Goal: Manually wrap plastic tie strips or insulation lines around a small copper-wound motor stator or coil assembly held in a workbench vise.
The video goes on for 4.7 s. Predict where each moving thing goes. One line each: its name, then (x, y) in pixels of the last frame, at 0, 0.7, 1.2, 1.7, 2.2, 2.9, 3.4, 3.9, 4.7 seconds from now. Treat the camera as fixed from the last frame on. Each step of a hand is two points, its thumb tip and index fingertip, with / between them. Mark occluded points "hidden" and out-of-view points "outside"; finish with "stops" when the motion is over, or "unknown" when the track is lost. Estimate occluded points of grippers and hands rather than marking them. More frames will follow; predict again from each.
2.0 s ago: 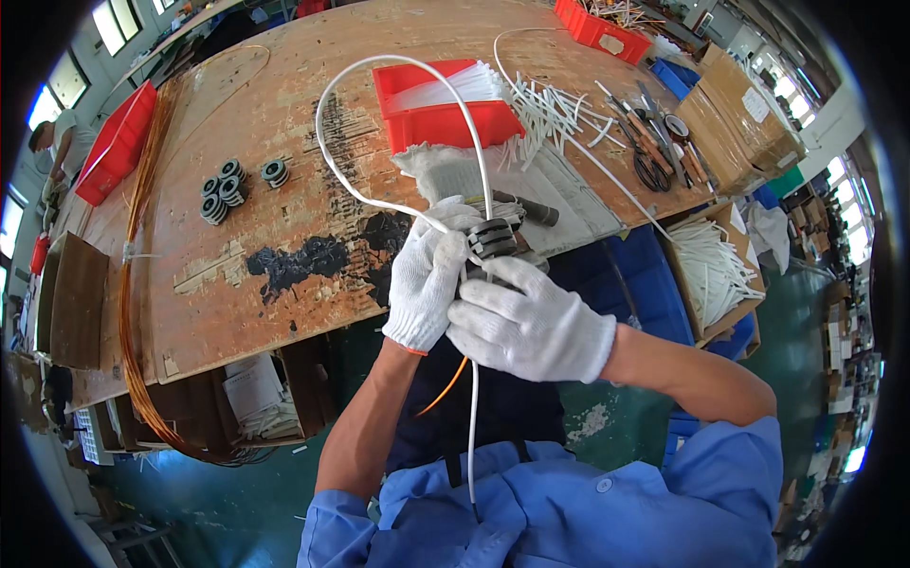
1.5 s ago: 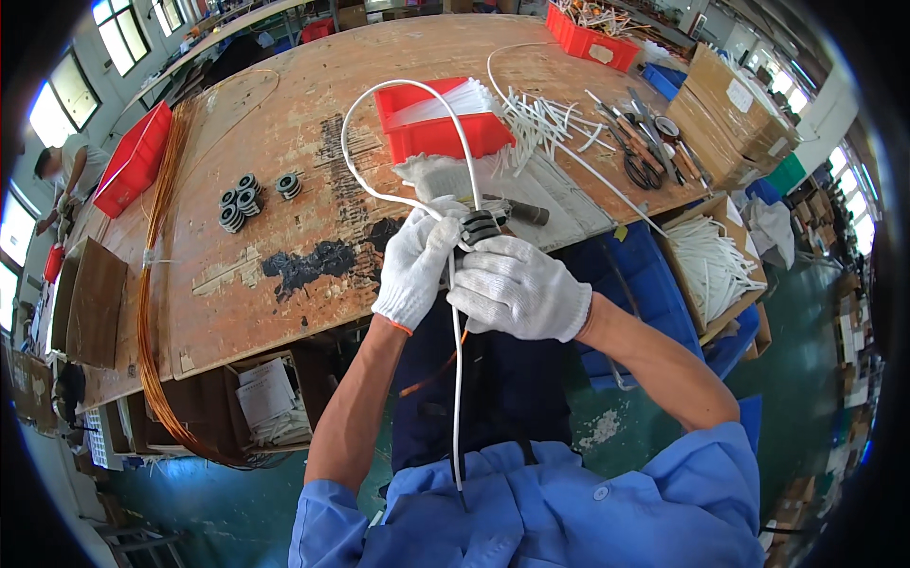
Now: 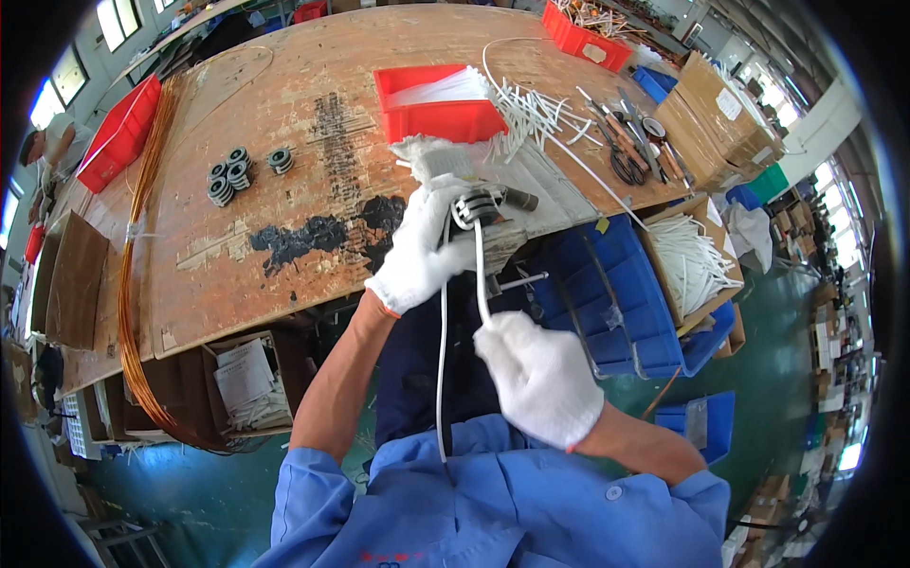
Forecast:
white-sleeved copper wire: (481, 277) (530, 338) (535, 230) (469, 242) (504, 198) (508, 252) (508, 245) (620, 274) (395, 80)
left hand: (469, 239)/(465, 192) (487, 240)/(463, 184) (491, 246)/(457, 185) (490, 233)/(466, 188) (480, 226)/(468, 195) (466, 210)/(473, 193) (460, 195)/(463, 192) (611, 307)/(575, 296) (471, 105)/(494, 179)
right hand: (491, 341)/(494, 334) (745, 337)/(746, 327) (482, 2)/(460, 28) (458, 157)/(461, 175) (510, 344)/(511, 346) (559, 321)/(533, 293) (635, 229)/(597, 297) unknown

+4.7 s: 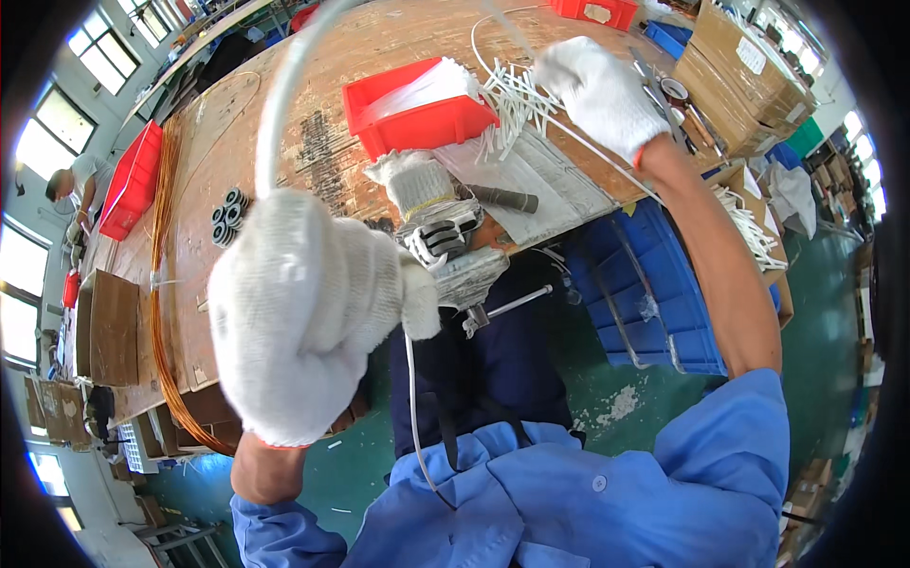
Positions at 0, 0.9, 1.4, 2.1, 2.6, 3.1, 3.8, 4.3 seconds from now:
white-sleeved copper wire: (270, 156) (367, 156) (408, 152) (425, 184) (496, 354) (543, 292) (549, 209) (482, 187)
left hand: (261, 236)/(331, 298) (255, 20)/(304, 7) (350, 66)/(389, 73) (453, 236)/(397, 176) (441, 245)/(420, 207) (448, 269)/(404, 184) (521, 219)/(545, 174) (442, 61)/(429, 103)
right hand: (541, 57)/(538, 52) (399, 198)/(387, 197) (537, 313)/(523, 307) (464, 295)/(460, 263) (678, 455)/(617, 515) (799, 141)/(784, 103) (484, 2)/(457, 26) (506, 222)/(485, 199)

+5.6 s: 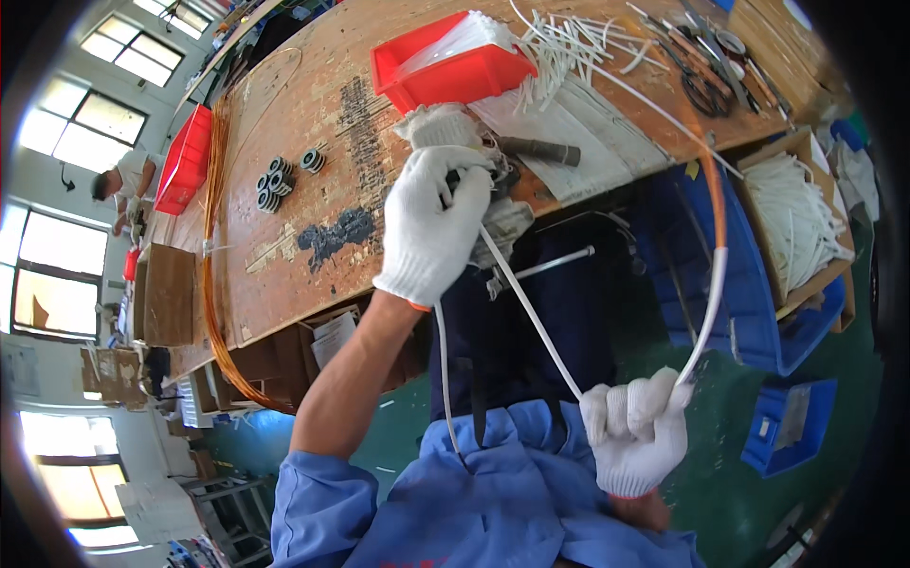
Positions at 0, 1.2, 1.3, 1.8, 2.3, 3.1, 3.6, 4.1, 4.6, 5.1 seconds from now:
white-sleeved copper wire: (526, 305) (580, 196) (528, 205) (530, 154) (515, 194) (514, 282) (521, 230) (526, 223) (501, 201) (472, 178)
metal vise handle: (546, 266) (546, 266) (546, 266) (546, 266) (546, 266) (546, 266) (546, 266) (466, 302) (537, 276) (479, 302)
left hand: (479, 198)/(473, 155) (540, 197)/(579, 156) (581, 146)/(591, 77) (526, 49)/(488, 62) (486, 227)/(474, 170) (480, 213)/(470, 168) (481, 239)/(474, 202) (490, 229)/(472, 201) unknown
right hand: (697, 399)/(645, 435) (505, 25)/(496, 52) (460, 58)/(457, 82) (571, 141)/(552, 129) (719, 339)/(679, 366) (712, 360)/(692, 428) (622, 239)/(604, 219) (439, 302)/(414, 297) (568, 252)/(554, 248) (450, 335)/(446, 306)

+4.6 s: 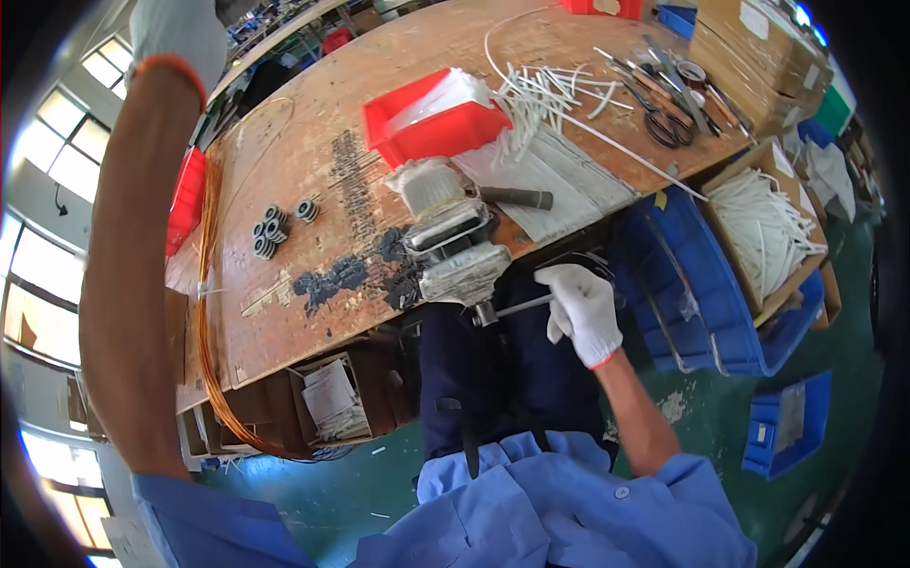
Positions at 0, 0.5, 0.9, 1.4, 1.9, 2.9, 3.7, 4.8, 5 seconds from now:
white-sleeved copper wire: (493, 237) (468, 216) (475, 220) (469, 227) (467, 230) (463, 230) (403, 241) (405, 282) (400, 259)
stacked dark ring core: hidden (460, 227) (466, 233) (463, 242) stops
metal vise handle: (526, 304) (474, 331) (534, 311) (542, 309) (533, 312) (513, 320) stops
left hand: outside (467, 236)/(467, 194) (468, 246)/(467, 212) (471, 257)/(473, 221) (430, 247)/(461, 218) (307, 224)/(390, 207) (382, 269)/(417, 328) (289, 184)/(318, 150) (284, 174)/(349, 116)
right hand: (554, 281)/(541, 279) (448, 361)/(444, 336) (557, 313)/(538, 300) (548, 298)/(551, 277) (473, 349)/(470, 324) (577, 161)/(551, 184) (413, 122)/(408, 56) (401, 172)/(406, 181) (434, 202)/(436, 196)

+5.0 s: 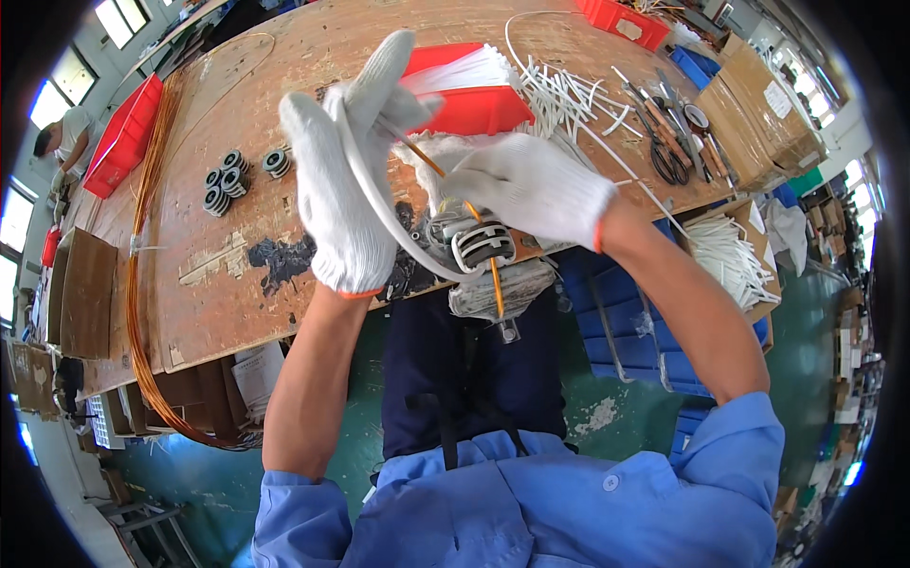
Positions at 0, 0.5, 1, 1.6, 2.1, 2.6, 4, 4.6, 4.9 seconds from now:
white-sleeved copper wire: (419, 256) (452, 291) (462, 206) (505, 281) (521, 268) (461, 237) (493, 220) (504, 274) (503, 238)
left hand: (302, 108)/(391, 57) (379, 182)/(467, 154) (470, 245)/(442, 196) (463, 222)/(468, 218) (494, 264)/(440, 191) (492, 261)/(485, 250) (482, 225)/(466, 194) (478, 233)/(481, 212) (482, 247)/(485, 211)
right hand: (461, 191)/(457, 182) (478, 363)/(497, 348) (472, 378)/(478, 341) (650, 244)/(606, 311) (568, 22)/(534, 5) (464, 86)/(440, 53) (501, 344)/(497, 347) (507, 414)/(503, 414) (417, 446)/(431, 419)

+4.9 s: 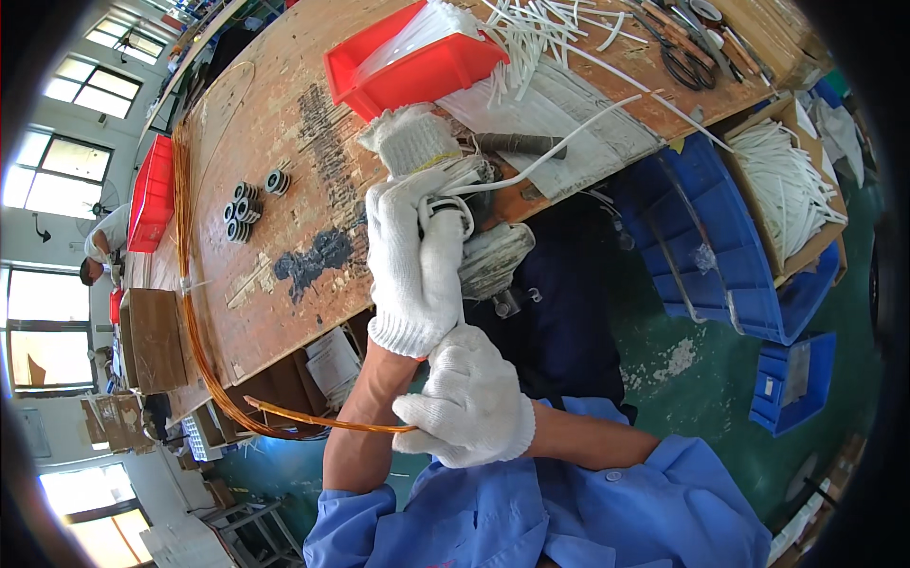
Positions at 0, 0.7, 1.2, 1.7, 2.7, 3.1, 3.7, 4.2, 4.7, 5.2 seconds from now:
white plastic zip tie: hidden hidden hidden hidden hidden hidden (430, 54) (493, 269) (500, 286) (499, 250)
left hand: (442, 223)/(436, 184) (472, 249)/(432, 200) (472, 223)/(426, 177) (468, 223)/(453, 202) (473, 215)/(457, 203) (483, 215)/(456, 207) (473, 213)/(456, 200) (408, 184)/(443, 189) (404, 192)/(441, 186) (412, 166)/(437, 171)
right hand: (398, 438)/(407, 412) (386, 31)/(372, 72) (511, 169)/(540, 176) (492, 270)/(511, 283) outside (472, 28)/(479, 33) (481, 39)/(477, 37) (520, 305)/(525, 286) (575, 318)/(592, 310) (525, 300)/(529, 284)

